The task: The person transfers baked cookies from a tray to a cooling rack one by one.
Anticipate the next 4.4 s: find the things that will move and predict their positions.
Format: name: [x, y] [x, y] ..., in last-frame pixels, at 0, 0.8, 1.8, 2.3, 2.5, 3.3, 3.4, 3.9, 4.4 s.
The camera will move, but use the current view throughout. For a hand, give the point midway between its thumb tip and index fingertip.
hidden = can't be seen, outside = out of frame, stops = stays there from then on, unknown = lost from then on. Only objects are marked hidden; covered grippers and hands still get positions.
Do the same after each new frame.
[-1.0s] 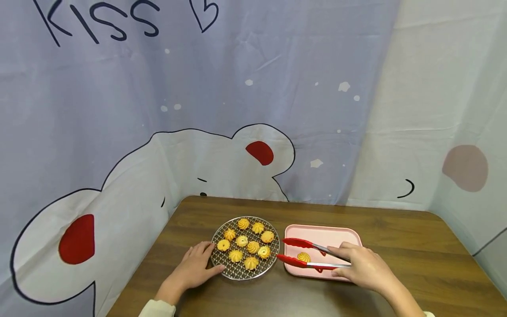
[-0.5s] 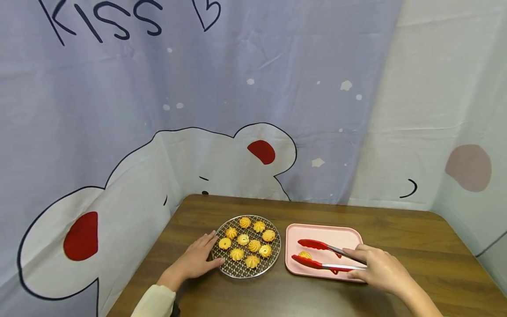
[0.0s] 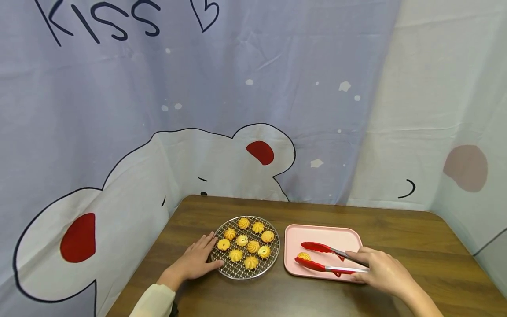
red-tipped metal tongs: [333, 261] [333, 262] [308, 257] [286, 259] [278, 261] [264, 267] [264, 267] [266, 265] [299, 250]
golden swirl cookie: [303, 257] [305, 257] [277, 254] [255, 258] [251, 260] [234, 268] stops
right hand: [342, 264] [342, 266] [316, 260] [295, 262] [288, 264] [272, 267] [272, 267] [276, 264] [309, 254]

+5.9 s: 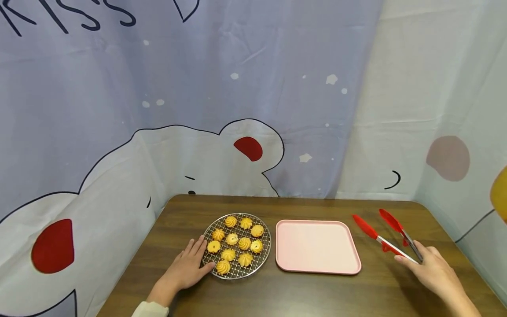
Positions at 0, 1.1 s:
red-tipped metal tongs: [391, 240] [405, 249]
right hand: [400, 245] [408, 260]

